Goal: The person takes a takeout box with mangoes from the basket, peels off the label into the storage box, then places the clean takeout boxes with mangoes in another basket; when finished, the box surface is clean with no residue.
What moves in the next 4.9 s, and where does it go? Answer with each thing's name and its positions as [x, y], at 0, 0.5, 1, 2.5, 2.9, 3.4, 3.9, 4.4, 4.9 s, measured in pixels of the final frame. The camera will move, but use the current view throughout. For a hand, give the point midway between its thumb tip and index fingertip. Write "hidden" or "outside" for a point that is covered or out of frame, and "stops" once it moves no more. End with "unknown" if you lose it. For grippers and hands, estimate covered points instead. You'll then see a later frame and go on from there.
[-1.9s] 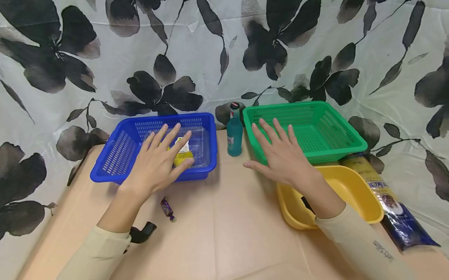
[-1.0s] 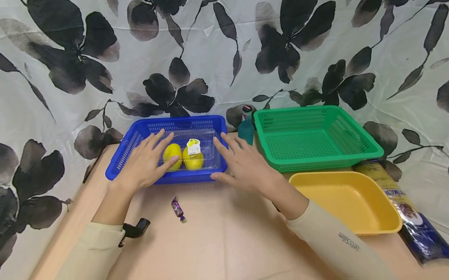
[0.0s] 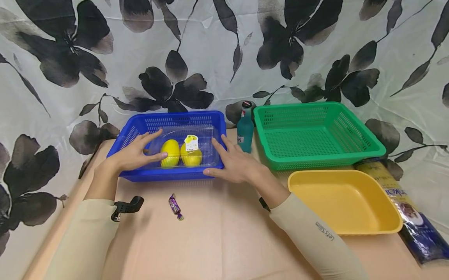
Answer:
clear plastic takeout box with two mangoes: [182, 147] [182, 147] [182, 147] [181, 133] [196, 142] [219, 151] [233, 171] [242, 192] [243, 209]
small white and yellow label: [192, 143] [192, 143] [191, 141] [190, 129] [208, 139] [229, 149] [247, 169] [255, 191] [256, 206]
left hand: [161, 142] [162, 145] [157, 141] [141, 127] [152, 136] [174, 150] [189, 169] [189, 190] [196, 207]
right hand: [206, 154] [207, 154] [209, 153] [223, 148] [239, 152] [264, 159] [283, 172] [289, 190] [286, 204]

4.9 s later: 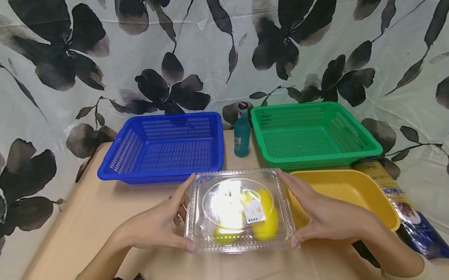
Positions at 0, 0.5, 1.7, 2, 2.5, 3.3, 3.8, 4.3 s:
small white and yellow label: [253, 207] [253, 208] [249, 207] [249, 207] [249, 207] [244, 201] [248, 197] [254, 197]
left hand: [192, 209] [197, 209] [203, 207] [203, 207] [203, 208] [203, 207] [207, 209] unknown
right hand: [282, 205] [279, 206] [256, 200] [241, 205] [238, 212] [246, 216] [252, 204] [261, 194]

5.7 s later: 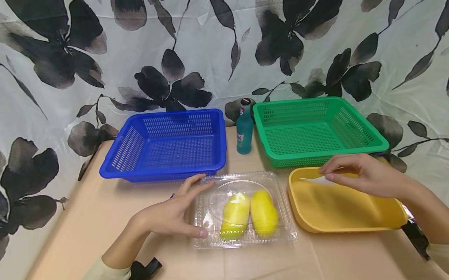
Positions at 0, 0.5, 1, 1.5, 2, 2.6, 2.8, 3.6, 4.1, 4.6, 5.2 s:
clear plastic takeout box with two mangoes: [243, 210] hidden hidden hidden [243, 209] [242, 209] [242, 209] [246, 210] [257, 201] [281, 169] [306, 117]
small white and yellow label: [318, 180] [331, 181] [332, 190] stops
right hand: [328, 180] [340, 182] [343, 190] [337, 190] [317, 193] [293, 190] [286, 195] [280, 205] [298, 194] [330, 171] [352, 121]

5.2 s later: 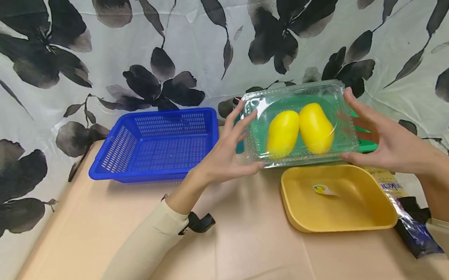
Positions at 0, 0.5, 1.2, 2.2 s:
clear plastic takeout box with two mangoes: [299, 124] [303, 117] [305, 126] [299, 135]
left hand: [259, 139] [273, 126] [279, 127] [281, 134]
right hand: [345, 129] [344, 116] [333, 121] [324, 130]

